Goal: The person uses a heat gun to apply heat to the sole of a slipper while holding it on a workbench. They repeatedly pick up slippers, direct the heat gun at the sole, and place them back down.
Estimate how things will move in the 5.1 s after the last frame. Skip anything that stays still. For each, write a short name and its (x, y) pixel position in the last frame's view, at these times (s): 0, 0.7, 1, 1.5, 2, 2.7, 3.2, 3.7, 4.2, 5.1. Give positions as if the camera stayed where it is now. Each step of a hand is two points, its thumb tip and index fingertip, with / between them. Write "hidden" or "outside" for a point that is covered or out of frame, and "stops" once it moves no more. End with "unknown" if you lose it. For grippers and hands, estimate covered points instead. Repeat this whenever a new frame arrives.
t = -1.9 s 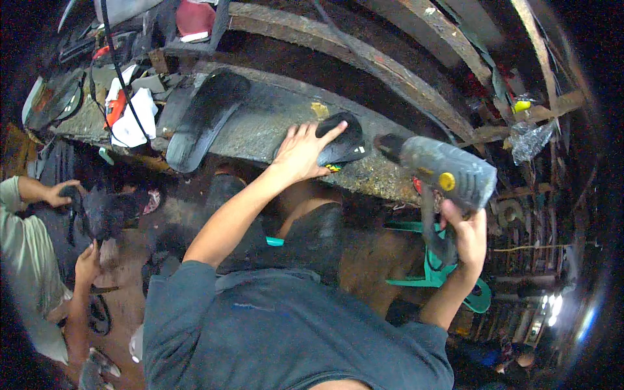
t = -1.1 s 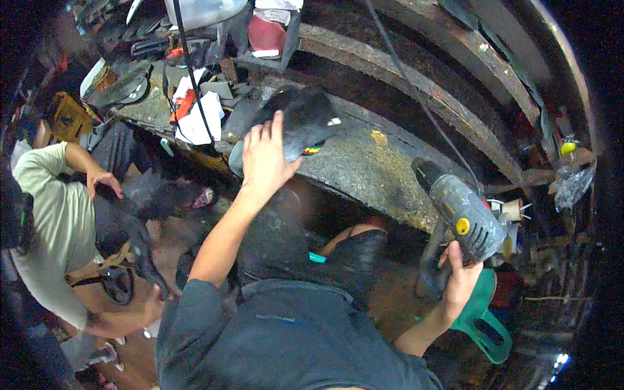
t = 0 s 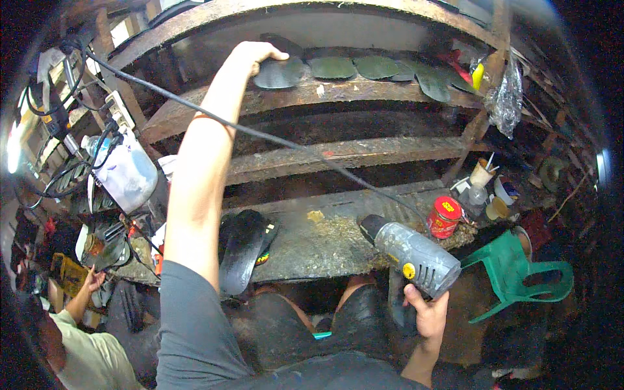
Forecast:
gray heat gun: (413, 257) (463, 239) (422, 247) (403, 239) (399, 218) (366, 226) (351, 248) (354, 265) (380, 256) (385, 247)
black rubber sole: (279, 71) (297, 235) (331, 254) (326, 256) (325, 254) (321, 260) (312, 263) (317, 252) (321, 255) (337, 242)
black slipper with colorful straps: (285, 45) (296, 185) (345, 221) (320, 253) stops
left hand: (287, 55)/(277, 56) (286, 259)/(271, 220) (324, 262)/(320, 231) (297, 291)/(287, 283) (300, 287)/(291, 277) (300, 287)/(293, 275) (268, 283)/(294, 275) (263, 285)/(294, 276) (264, 284)/(293, 276) (334, 271)/(308, 228)
right hand: (405, 287)/(420, 268) (468, 273)/(468, 262) (427, 272)/(435, 265) (406, 264)/(413, 253) (402, 240)/(408, 232) (377, 247)/(381, 240) (365, 272)/(367, 257) (372, 295)/(371, 272) (393, 285)/(394, 266) (392, 271)/(398, 260)

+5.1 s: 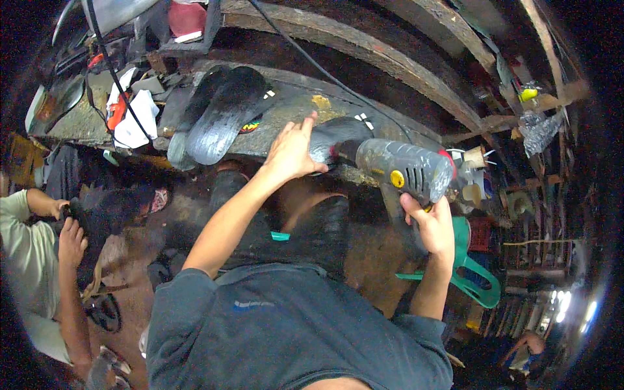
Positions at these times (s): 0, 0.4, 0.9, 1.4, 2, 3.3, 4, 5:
gray heat gun: (402, 168) (424, 168) (424, 147) (409, 139) (381, 160) (401, 162) (450, 183) (426, 195)
black rubber sole: (336, 139) (285, 109) (243, 138) (245, 153) (250, 153) (285, 141) (347, 107) (251, 109)
left hand: (323, 169)/(312, 112) (292, 125)/(258, 87) (227, 157)/(247, 133) (227, 179)/(250, 153) (231, 173)/(255, 152) (279, 155)/(276, 134) (338, 141)/(327, 108) (244, 151)/(204, 97)
right hand: (402, 194)/(408, 186) (423, 191)/(425, 189) (419, 167)/(423, 169) (408, 160)/(414, 152) (389, 192)/(390, 178) (404, 188)/(406, 178) (440, 208)/(442, 206) (417, 220)/(420, 217)

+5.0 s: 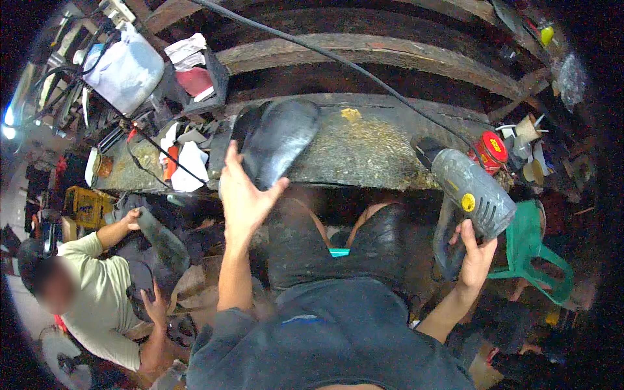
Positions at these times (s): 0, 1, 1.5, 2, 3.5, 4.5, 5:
gray heat gun: (470, 190) (471, 192) (479, 196) (475, 198) (466, 154) (417, 153) (411, 183)
black rubber sole: (279, 142) (232, 138) stops
dark green ribbed sole: hidden outside outside outside (365, 161) (356, 163) (356, 163)
left hand: (283, 181)/(234, 143) (234, 126)/(226, 110) outside outside (339, 187)/(314, 153) (308, 189)/(317, 177) (299, 184)/(312, 175)
right hand: (463, 221)/(468, 215) (459, 217)/(463, 215) (467, 224)/(469, 221) (463, 225)/(470, 215) (467, 176)/(475, 178) (429, 181)/(433, 172) (425, 219)/(428, 198)

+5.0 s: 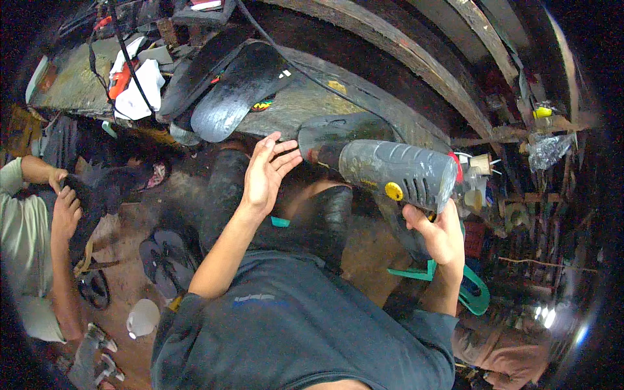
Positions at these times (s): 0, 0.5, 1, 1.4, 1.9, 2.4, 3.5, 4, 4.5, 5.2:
gray heat gun: (395, 174) (432, 174) (416, 162) (446, 180) (436, 170) (436, 146) (413, 157) (451, 189) (466, 208) (437, 191)
dark green ribbed sole: (339, 134) (339, 134) (355, 134) (349, 129) (272, 114) (284, 123) (290, 123) (356, 98) (357, 131) (222, 78)
black slipper with white tabs: hidden hidden hidden (350, 134) (350, 134) (350, 134) (350, 134) (350, 134) (357, 152) hidden
left hand: (268, 140)/(280, 134) (266, 136)/(273, 127) (334, 168)/(344, 111) (335, 145)/(341, 86) (254, 126)/(265, 110) (252, 141)/(274, 129) (271, 141)/(279, 123) (349, 139)/(350, 108) (339, 153)/(361, 109) (261, 76)/(267, 29)
right hand: (401, 210)/(405, 191) (429, 196)/(432, 194) (418, 187)/(421, 183) (441, 207)/(442, 203) (435, 190)/(435, 194) (438, 163)/(433, 174) (415, 183)/(418, 177) (449, 212)/(449, 211) (463, 235)/(458, 236) (429, 217)/(427, 215)

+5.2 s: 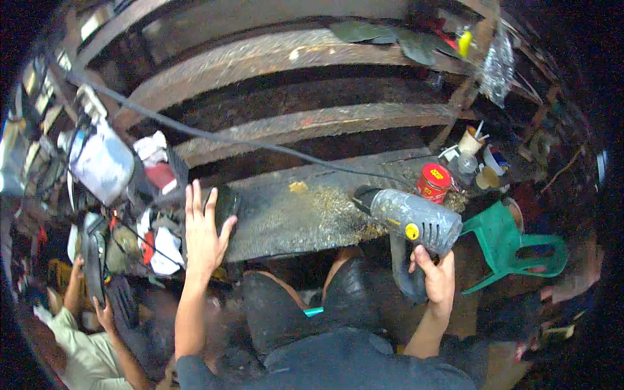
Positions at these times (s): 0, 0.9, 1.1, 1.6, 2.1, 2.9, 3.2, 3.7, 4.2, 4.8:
gray heat gun: (413, 219) (423, 230) (424, 232) (444, 215) (386, 213) (367, 187) (348, 187) (319, 205) (319, 238) (369, 183)
dark green ribbed sole: (356, 31) (349, 19) (315, 6) (302, 209) (279, 242) stops
black slipper with white tabs: hidden hidden (320, 17) (290, 118) (265, 231) stops
left hand: (230, 219)/(211, 188) (337, 18)/(334, 18) (297, 27)/(304, 5) (282, 261)/(298, 231) (294, 273)/(256, 243) (287, 267)/(251, 245) (289, 269)/(249, 247) (267, 284)/(229, 271) (245, 298)/(220, 279) (242, 288)/(223, 275)
right hand: (417, 247)/(419, 245) (419, 258)/(421, 256) (424, 256)/(425, 253) (455, 245)/(455, 235) (396, 231)/(401, 232) (378, 201)/(382, 206) (357, 202)/(364, 207) (335, 224)/(338, 214) (340, 262)/(341, 242) (381, 195)/(389, 201)

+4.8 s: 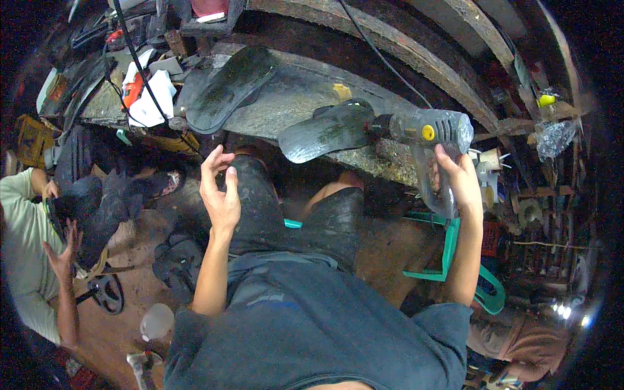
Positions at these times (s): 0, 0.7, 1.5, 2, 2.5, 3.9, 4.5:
gray heat gun: (429, 130) (407, 129) (424, 116) (413, 101) (376, 113) (450, 145) (436, 178)
dark green ribbed sole: (327, 133) (332, 126) (228, 131) (225, 138) (229, 139) (286, 95) (347, 124)
left hand: (234, 169)/(218, 146) (324, 159)/(315, 91) (208, 153)/(223, 130) (202, 161)/(226, 141) (208, 160)/(229, 139) (278, 114)/(279, 95) (322, 151)/(320, 90)
right hand: (435, 146)/(435, 156) (419, 152)/(419, 153) (427, 136)/(431, 148) (419, 115)/(422, 123) (391, 138)/(389, 134) (449, 168)/(449, 166) (432, 202)/(428, 200)

